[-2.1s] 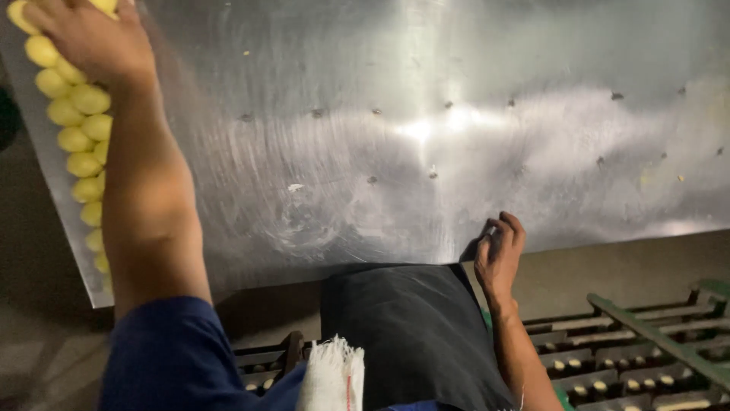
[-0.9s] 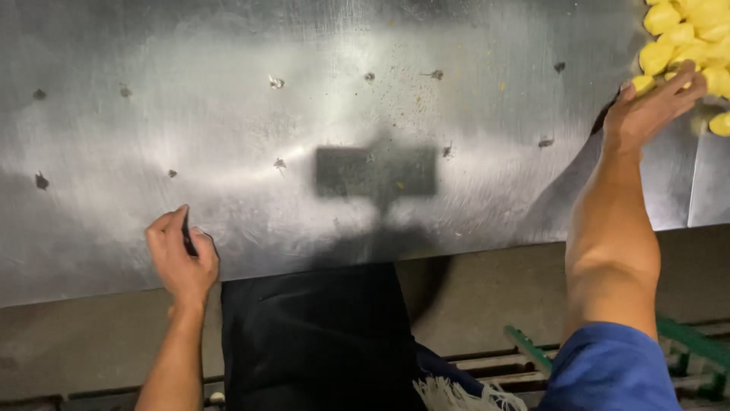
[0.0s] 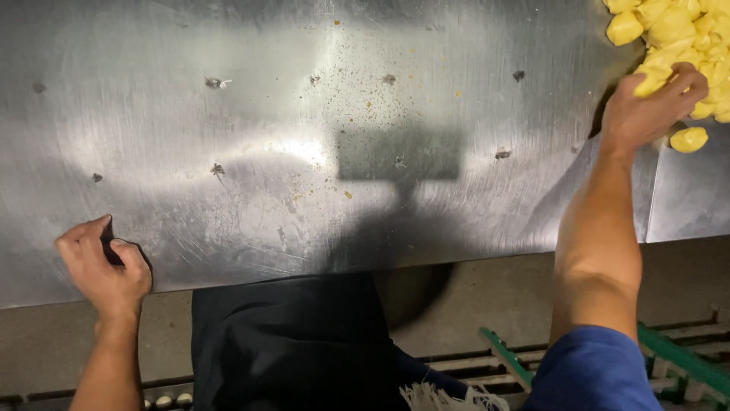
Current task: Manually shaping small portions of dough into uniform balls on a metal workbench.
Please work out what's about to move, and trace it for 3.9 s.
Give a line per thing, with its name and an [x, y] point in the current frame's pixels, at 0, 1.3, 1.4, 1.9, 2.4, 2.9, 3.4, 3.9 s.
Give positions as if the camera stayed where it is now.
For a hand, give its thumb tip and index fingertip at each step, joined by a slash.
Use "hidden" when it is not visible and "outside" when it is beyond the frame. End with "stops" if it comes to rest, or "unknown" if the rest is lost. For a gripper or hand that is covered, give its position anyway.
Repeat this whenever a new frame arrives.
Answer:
lumpy clump of yellow dough: [659, 75] outside outside [52, 61] stops
small yellow dough ball: hidden hidden hidden hidden [32, 97] [85, 182] [102, 167] [102, 167]
left hand: [112, 247]/[109, 229] [96, 247]/[84, 228] [71, 259]/[61, 241] outside outside [20, 221]/[22, 197] [40, 216]/[38, 196] [52, 217]/[44, 194]

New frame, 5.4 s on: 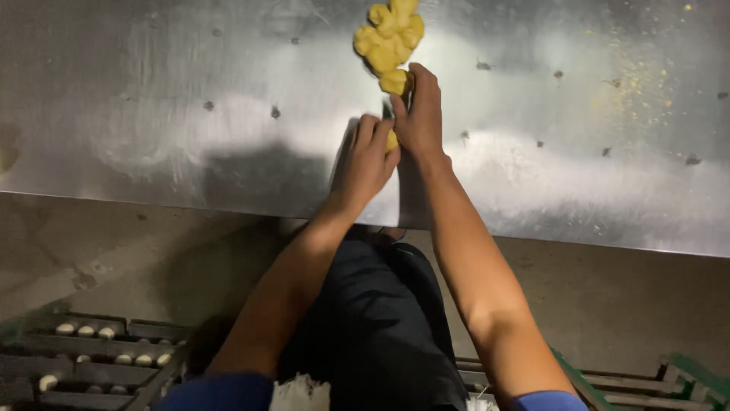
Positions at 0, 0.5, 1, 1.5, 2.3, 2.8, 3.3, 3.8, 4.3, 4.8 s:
small yellow dough ball: [389, 140] [313, 146] [314, 150] [315, 154] hidden hidden [359, 176] hidden hidden hidden
small yellow dough ball: [395, 81] [460, 187] hidden hidden hidden hidden hidden hidden hidden hidden
left hand: [395, 149]/[392, 123] [322, 143]/[311, 126] [388, 171]/[387, 161] [320, 152]/[315, 139] [362, 189]/[364, 177] [339, 99]/[335, 91] [359, 176]/[357, 167] [327, 85]/[322, 80] [367, 170]/[369, 160] [331, 104]/[324, 92]
right hand: [392, 99]/[408, 67] [457, 180]/[465, 173] [419, 175]/[422, 165] [478, 175]/[477, 165] [448, 193]/[447, 186] [465, 106]/[468, 96] [413, 184]/[414, 175] [459, 113]/[462, 102] [419, 168]/[419, 160] [462, 122]/[464, 108]

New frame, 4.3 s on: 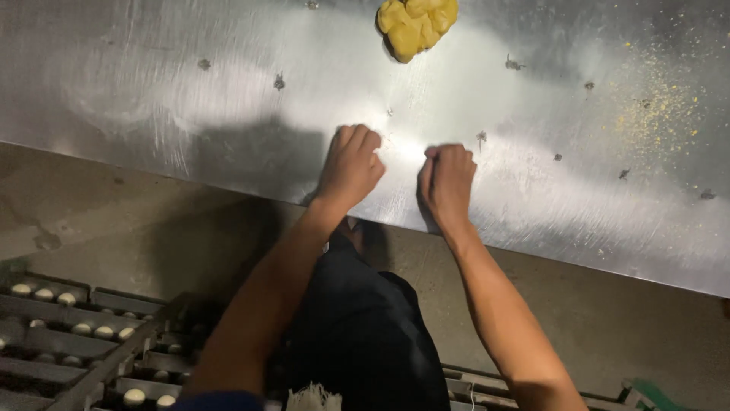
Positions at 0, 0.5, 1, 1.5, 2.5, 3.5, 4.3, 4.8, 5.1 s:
small yellow dough ball: hidden hidden [369, 120] [384, 138] [413, 173] outside hidden hidden hidden
small yellow dough ball: hidden hidden hidden hidden [438, 164] outside hidden hidden hidden
left hand: [372, 157]/[376, 146] [342, 77]/[336, 61] [378, 122]/[379, 97] [318, 112]/[325, 97] [420, 186]/[424, 152] outside outside [190, 55]/[228, 63] [370, 168]/[390, 142]
right hand: [430, 162]/[432, 152] [482, 117]/[488, 101] [423, 124]/[421, 109] [480, 134]/[482, 125] [488, 182]/[501, 171] [486, 172]/[494, 168] [396, 140]/[416, 131] [372, 380]/[365, 390] [490, 50]/outside

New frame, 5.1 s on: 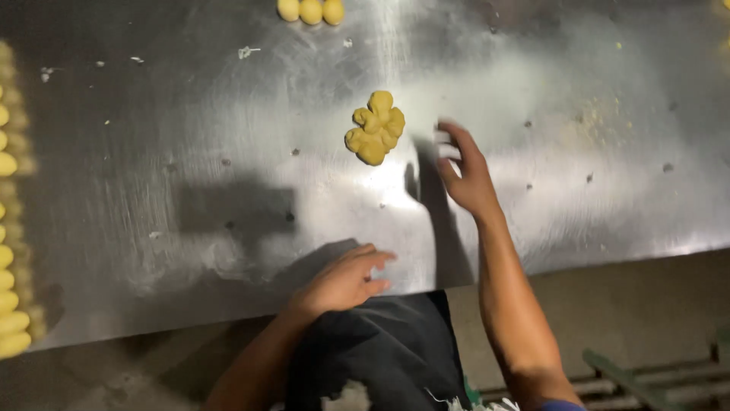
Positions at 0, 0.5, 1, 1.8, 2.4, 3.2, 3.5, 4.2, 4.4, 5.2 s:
lumpy clump of yellow dough: [375, 128] [382, 135] [431, 96] [426, 106] stops
small yellow dough ball: hidden [403, 141] [540, 187] [512, 240] hidden hidden hidden hidden hidden hidden
left hand: [389, 287]/[396, 258] [399, 163]/[384, 107] [447, 110]/[450, 91] [367, 252]/[364, 240] [401, 256]/[405, 244] [417, 218]/[418, 208] [363, 245]/[365, 234] [406, 209]/[410, 205] [366, 239]/[369, 234] [382, 254]/[379, 246]
right hand: [442, 165]/[442, 124] [396, 158]/[403, 129] [546, 181]/[542, 175] [511, 240]/[509, 231] [457, 262]/[459, 251] [450, 223]/[451, 211] [491, 236]/[489, 227] [443, 210]/[441, 199] [477, 231]/[474, 222] [465, 238]/[460, 229]

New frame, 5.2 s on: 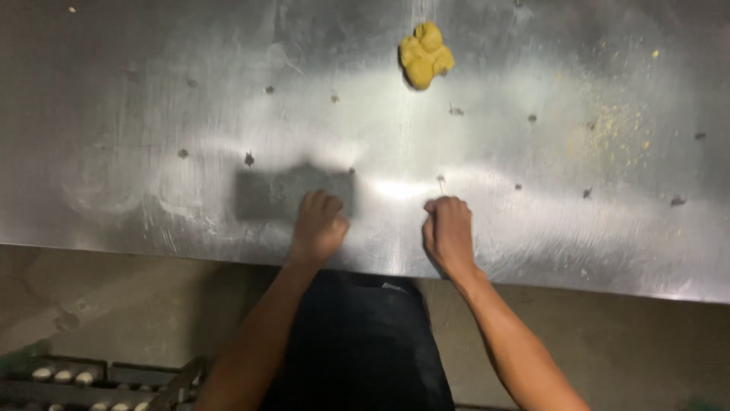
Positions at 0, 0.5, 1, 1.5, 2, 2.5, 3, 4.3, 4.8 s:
lumpy clump of yellow dough: [425, 56] [425, 56] [425, 56] [425, 56] [425, 56] [425, 56] [425, 56] [407, 67] [393, 70]
small yellow dough ball: hidden [348, 184] [305, 206] [311, 203] [410, 219] [313, 206] outside hidden hidden
small yellow dough ball: hidden hidden hidden hidden [430, 212] [321, 192] outside hidden hidden
left hand: [340, 218]/[340, 208] [360, 180]/[360, 163] [308, 200]/[308, 183] [327, 216]/[315, 181] [419, 231]/[417, 192] [327, 205]/[319, 187] outside [330, 181]/[326, 143] [418, 92]/[422, 69]
right hand: [433, 219]/[429, 207] [411, 193]/[408, 180] [436, 217]/[430, 205] [411, 201]/[411, 194] [471, 246]/[474, 234] [470, 247]/[470, 234] [445, 251]/[451, 245] [413, 82]/[425, 37] [479, 125]/[489, 114]

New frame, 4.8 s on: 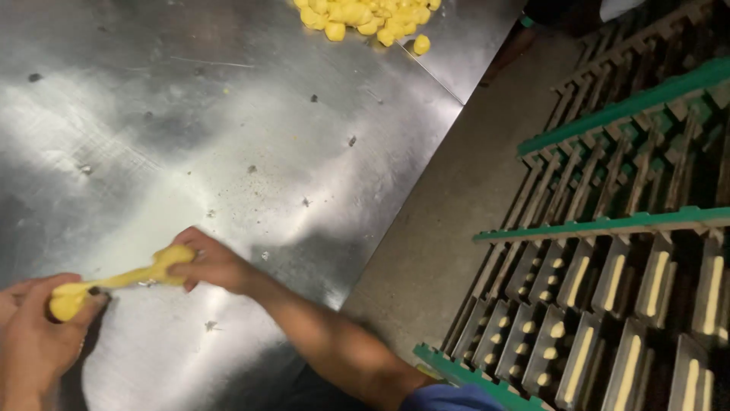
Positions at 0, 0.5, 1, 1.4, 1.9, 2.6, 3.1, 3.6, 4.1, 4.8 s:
lumpy clump of yellow dough: [71, 300] [87, 227] stops
small yellow dough piece: [172, 264] [279, 242] [267, 327] hidden hidden hidden hidden hidden hidden hidden
left hand: [105, 303]/[81, 289] [155, 256]/[110, 228] outside outside outside outside [66, 391]/[47, 390] outside outside outside
right hand: [168, 282]/[170, 258] [286, 246]/[288, 220] [267, 316]/[257, 316] [178, 361]/[174, 354] [227, 366]/[215, 363] [187, 369]/[171, 368] [74, 401]/[73, 392] [157, 313]/[136, 312] [191, 372]/[173, 375] [143, 360]/[124, 359]

